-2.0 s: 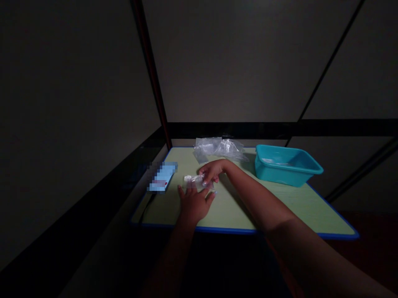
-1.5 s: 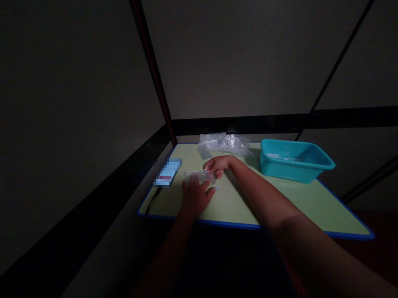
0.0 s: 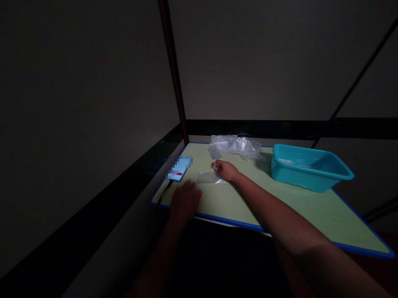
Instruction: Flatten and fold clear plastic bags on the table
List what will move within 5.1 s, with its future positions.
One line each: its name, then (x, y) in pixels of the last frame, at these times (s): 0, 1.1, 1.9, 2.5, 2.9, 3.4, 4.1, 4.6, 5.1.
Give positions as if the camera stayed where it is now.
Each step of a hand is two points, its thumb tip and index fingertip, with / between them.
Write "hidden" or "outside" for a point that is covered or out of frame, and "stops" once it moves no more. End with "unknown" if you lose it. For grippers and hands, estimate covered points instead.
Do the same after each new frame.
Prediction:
left hand: (199, 192)/(195, 185) (221, 179)/(215, 170) (208, 173)/(207, 164) (211, 178)/(210, 169) (211, 176)/(208, 165) (212, 178)/(211, 169) stops
right hand: (217, 170)/(213, 168) (215, 170)/(215, 170) (215, 171)/(214, 169) (216, 169)/(215, 167) (218, 167)/(216, 162) (220, 164)/(215, 163) (209, 168)/(209, 172) (207, 173)/(207, 172) (218, 158)/(216, 156)

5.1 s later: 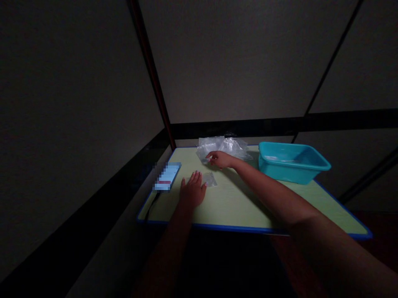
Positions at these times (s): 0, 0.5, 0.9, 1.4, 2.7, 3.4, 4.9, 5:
left hand: (204, 184)/(203, 174) (203, 183)/(204, 173) (204, 183)/(206, 170) (204, 183)/(198, 174) (213, 178)/(208, 172) (211, 181)/(210, 173) unknown
right hand: (207, 161)/(205, 159) (204, 190)/(201, 176) (203, 187)/(208, 173) (203, 187)/(208, 173) (204, 193)/(205, 174) (206, 184)/(206, 172) unknown

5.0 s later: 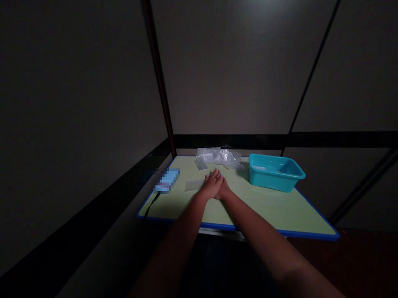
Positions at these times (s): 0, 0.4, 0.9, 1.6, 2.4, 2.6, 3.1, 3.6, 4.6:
small clear plastic bag: (197, 185) (190, 186) (200, 185) (201, 181) (201, 185) (203, 185) stops
left hand: (221, 175)/(220, 172) (211, 178)/(208, 175) (202, 184)/(194, 177) (200, 167)/(197, 162) (201, 179)/(197, 183) (201, 179)/(197, 183) (203, 180)/(199, 183) (203, 180)/(200, 183) (207, 192)/(201, 184)
right hand: (207, 193)/(206, 176) (204, 192)/(203, 177) (201, 191)/(204, 177) (202, 186)/(204, 174) (208, 185)/(206, 182) (214, 176)/(212, 178) (212, 178)/(211, 180) (210, 179)/(210, 180) (207, 183)/(205, 179)

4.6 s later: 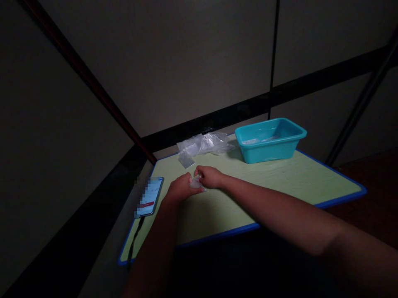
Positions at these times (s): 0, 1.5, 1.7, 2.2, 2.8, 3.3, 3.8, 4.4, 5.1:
small clear plastic bag: (197, 183) (184, 170) (190, 175) (197, 184) (197, 182) (203, 179) (194, 187) (197, 183) (202, 179)
left hand: (202, 191)/(192, 184) (183, 166)/(193, 163) (188, 169)/(200, 170) (196, 177)/(207, 183) (184, 171)/(182, 177) (208, 180)/(199, 169) (188, 177)/(182, 165) unknown
right hand: (199, 180)/(196, 176) (197, 157)/(197, 161) (192, 163)/(195, 169) (195, 166)/(199, 170) (204, 171)/(202, 164) (206, 172)/(206, 166) (198, 179)/(193, 170) (202, 178)/(200, 167) (204, 170)/(201, 160)

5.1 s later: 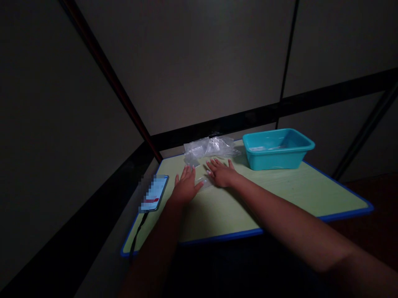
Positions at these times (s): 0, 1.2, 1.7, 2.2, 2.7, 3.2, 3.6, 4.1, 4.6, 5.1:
small clear plastic bag: (206, 181) (215, 179) (209, 180) (210, 181) (211, 179) (204, 176) (205, 174) (206, 176) (206, 175) (204, 181)
left hand: (204, 182)/(195, 168) (220, 186)/(209, 171) (212, 184)/(202, 176) (215, 185)/(202, 177) (217, 186)/(204, 175) (221, 188)/(208, 178) (221, 189)/(207, 177) (220, 194)/(212, 176) (217, 195)/(207, 173) (179, 165)/(192, 170)
right hand: (209, 172)/(207, 162) (216, 172)/(217, 160) (211, 171)/(218, 170) (209, 174)/(213, 168) (211, 172)/(211, 166) (201, 174)/(201, 167) (207, 169)/(205, 169) (199, 178)/(207, 169) stops

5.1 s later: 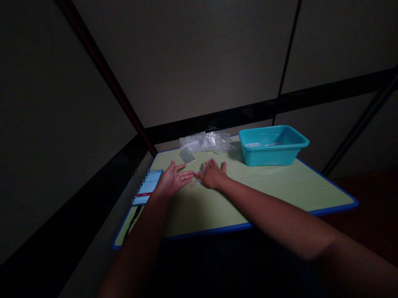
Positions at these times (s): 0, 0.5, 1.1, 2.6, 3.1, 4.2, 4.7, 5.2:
left hand: (173, 160)/(187, 165) (173, 162)/(190, 168) (190, 172)/(188, 170) (189, 178)/(186, 169) (188, 179)/(182, 177) (197, 185)/(200, 183) (192, 182)/(190, 171) (195, 181)/(191, 171)
right hand: (197, 172)/(204, 163) (203, 177)/(199, 163) (199, 180)/(192, 166) (198, 181)/(189, 169) (196, 173)/(195, 164) (200, 173)/(201, 161) (202, 173)/(199, 162) (199, 176)/(199, 160)

